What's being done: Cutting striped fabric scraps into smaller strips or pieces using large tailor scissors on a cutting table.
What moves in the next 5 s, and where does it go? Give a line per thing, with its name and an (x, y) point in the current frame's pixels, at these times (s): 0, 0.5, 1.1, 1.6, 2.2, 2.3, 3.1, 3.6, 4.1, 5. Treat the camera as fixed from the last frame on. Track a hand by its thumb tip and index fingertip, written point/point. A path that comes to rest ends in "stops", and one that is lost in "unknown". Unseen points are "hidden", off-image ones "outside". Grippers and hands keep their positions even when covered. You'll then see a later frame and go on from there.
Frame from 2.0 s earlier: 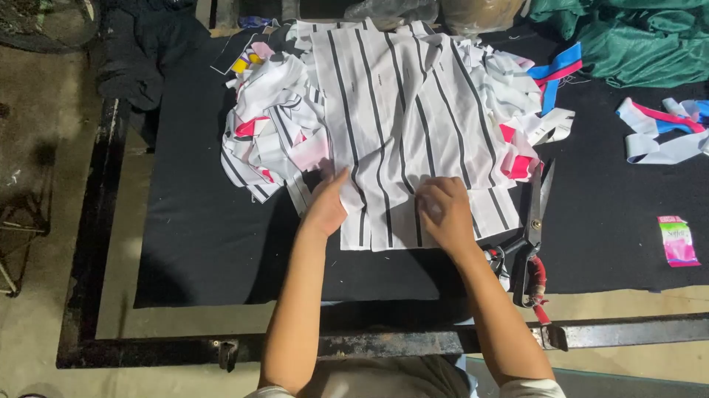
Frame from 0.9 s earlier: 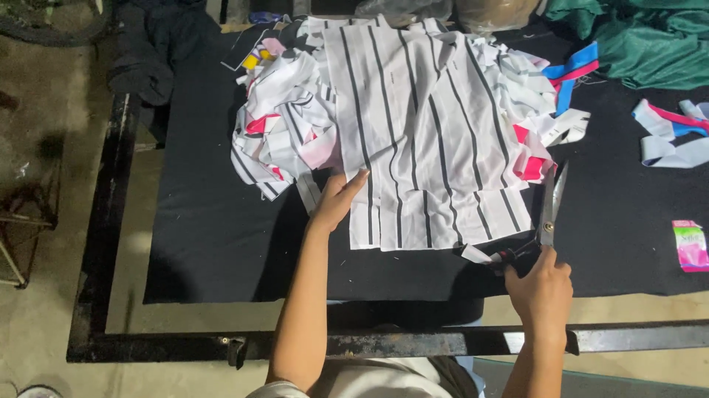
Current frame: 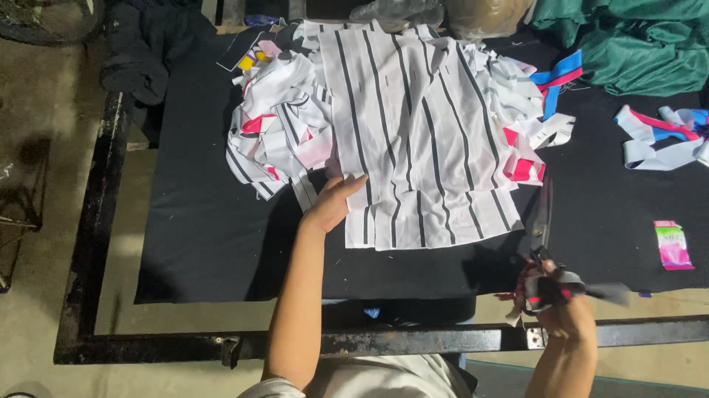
large tailor scissors with cloth-wrapped handles: (539, 250) (516, 240) (414, 261) (400, 272) (392, 249) (390, 244) (386, 229) (383, 232) (385, 231) (389, 229)
left hand: (365, 178)/(362, 176) (377, 188)/(368, 180) (354, 164)/(340, 187) (354, 162)/(336, 186) (357, 167)/(369, 162) (361, 167)/(346, 193) (363, 175)/(375, 177) (383, 181)/(380, 174) (367, 172)/(374, 176) (367, 168)/(378, 172)
right hand: (546, 263)/(524, 261) (546, 289)/(496, 258) (442, 319)/(404, 301) (421, 330)/(391, 313) (394, 304)/(385, 281) (391, 300)/(383, 274) (373, 282)/(376, 251) (379, 287)/(373, 266) (385, 278)/(373, 263) (388, 272)/(377, 257)

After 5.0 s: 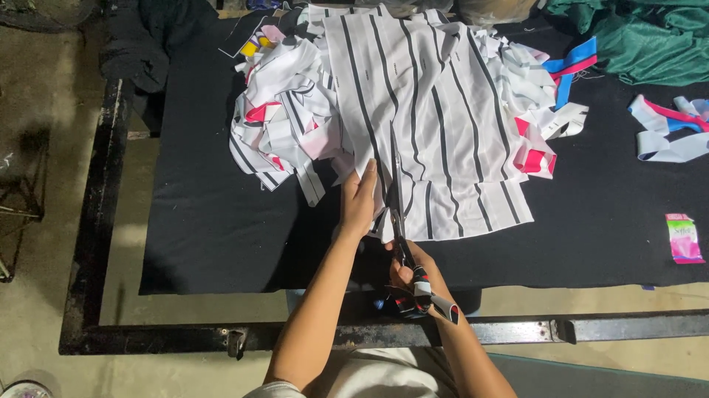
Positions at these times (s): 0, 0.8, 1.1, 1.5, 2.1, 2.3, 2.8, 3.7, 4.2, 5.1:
left hand: (375, 158)/(386, 162) (375, 162)/(386, 165) (375, 161)/(386, 164) (372, 163)/(381, 164) (373, 159)/(383, 162) (372, 170)/(381, 171) (365, 168)/(371, 160) stops

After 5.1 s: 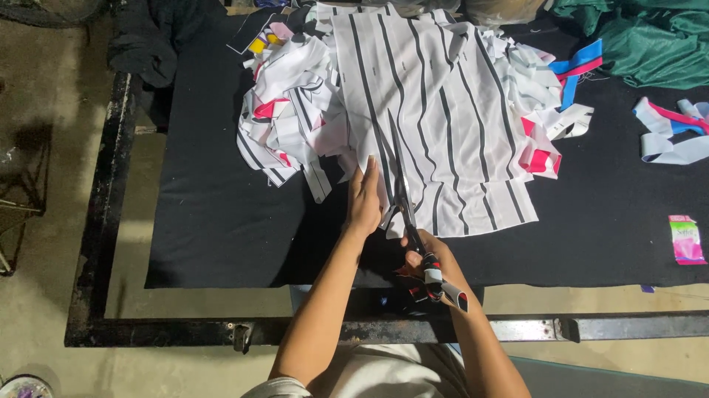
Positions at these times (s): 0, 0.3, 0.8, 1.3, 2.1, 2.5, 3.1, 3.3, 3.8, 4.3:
large tailor scissors with cloth-wrapped handles: (404, 207) (405, 205) (403, 201) (402, 201) (478, 261) (451, 256) (435, 257) (429, 251) (419, 245) (408, 215)
left hand: (372, 166)/(374, 155) (374, 168)/(377, 155) (370, 171)/(372, 157) (371, 169)/(372, 155) (369, 152)/(375, 151) (374, 159)/(372, 149) (375, 151)/(369, 149) (370, 150)/(368, 145) (369, 152)/(365, 150) (374, 159)/(373, 155)
right hand: (407, 248)/(400, 245) (406, 251)/(399, 246) (402, 243)/(395, 238) (400, 243)/(394, 243) (485, 321)/(465, 293) (473, 321)/(441, 295) (457, 314)/(427, 293) (453, 309)/(422, 288) (430, 296)/(412, 278) (404, 266)/(401, 256)

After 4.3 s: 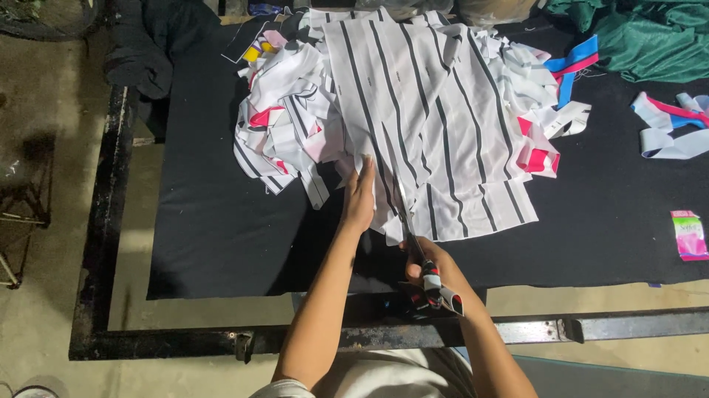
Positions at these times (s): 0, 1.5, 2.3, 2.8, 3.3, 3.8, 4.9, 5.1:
large tailor scissors with cloth-wrapped handles: (405, 219) (402, 207) (402, 209) (420, 248) (547, 220) (566, 202) (585, 201) (585, 201)
left hand: (370, 165)/(369, 160) (370, 164)/(374, 156) (370, 163)/(373, 153) (357, 160)/(346, 165) (353, 159)/(349, 159) (356, 157)/(356, 153) (391, 188)/(387, 186) (382, 138)/(368, 138)
right hand: (402, 271)/(400, 261) (400, 249)/(397, 255) (400, 250)/(396, 248) (427, 301)/(415, 274) (516, 247)/(535, 245) (542, 239)/(576, 241) (462, 241)/(470, 223) (490, 193)/(481, 187)

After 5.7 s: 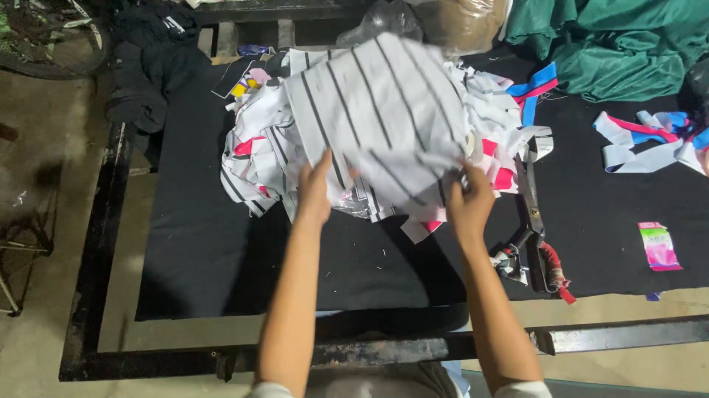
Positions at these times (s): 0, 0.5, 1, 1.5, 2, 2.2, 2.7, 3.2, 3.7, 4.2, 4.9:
white fabric piece with black stripes: (382, 125) (382, 131) (386, 137) (384, 138) (384, 138) (382, 141) (382, 138) stops
left hand: (334, 137)/(315, 151) (348, 180)/(343, 179) (370, 202)/(371, 193) (348, 189)/(344, 171) (342, 181)/(335, 166) (342, 180)/(335, 168) (369, 196)/(365, 182) (367, 201)/(360, 184) (375, 204)/(366, 187) stops
right hand: (456, 181)/(459, 166) (450, 193)/(453, 177) (394, 221)/(400, 197) (374, 229)/(374, 229) (374, 239)/(374, 244) (371, 241)/(370, 246) (381, 230)/(371, 214) (386, 217)/(382, 207) (374, 217)/(377, 224) (382, 213)/(382, 220) (378, 219)/(379, 220)

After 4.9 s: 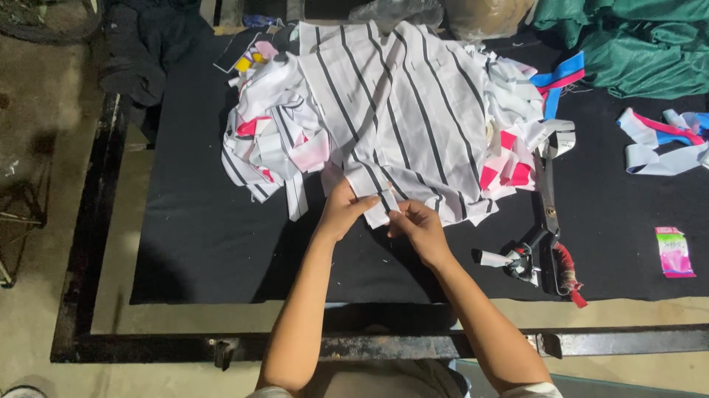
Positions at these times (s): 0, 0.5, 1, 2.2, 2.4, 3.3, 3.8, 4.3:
left hand: (388, 198)/(377, 173) (382, 197)/(370, 185) (383, 197)/(378, 194) (379, 192)/(378, 202) (379, 187)/(377, 196) (356, 173)/(361, 179) (338, 162)/(335, 166) (333, 153)/(323, 156)
right hand: (389, 212)/(389, 212) (392, 212)/(392, 209) (385, 221)/(383, 197) (387, 203)/(385, 202) (387, 201)/(383, 203) (535, 260)/(555, 246) (534, 262)/(556, 249) (534, 260)/(556, 259)

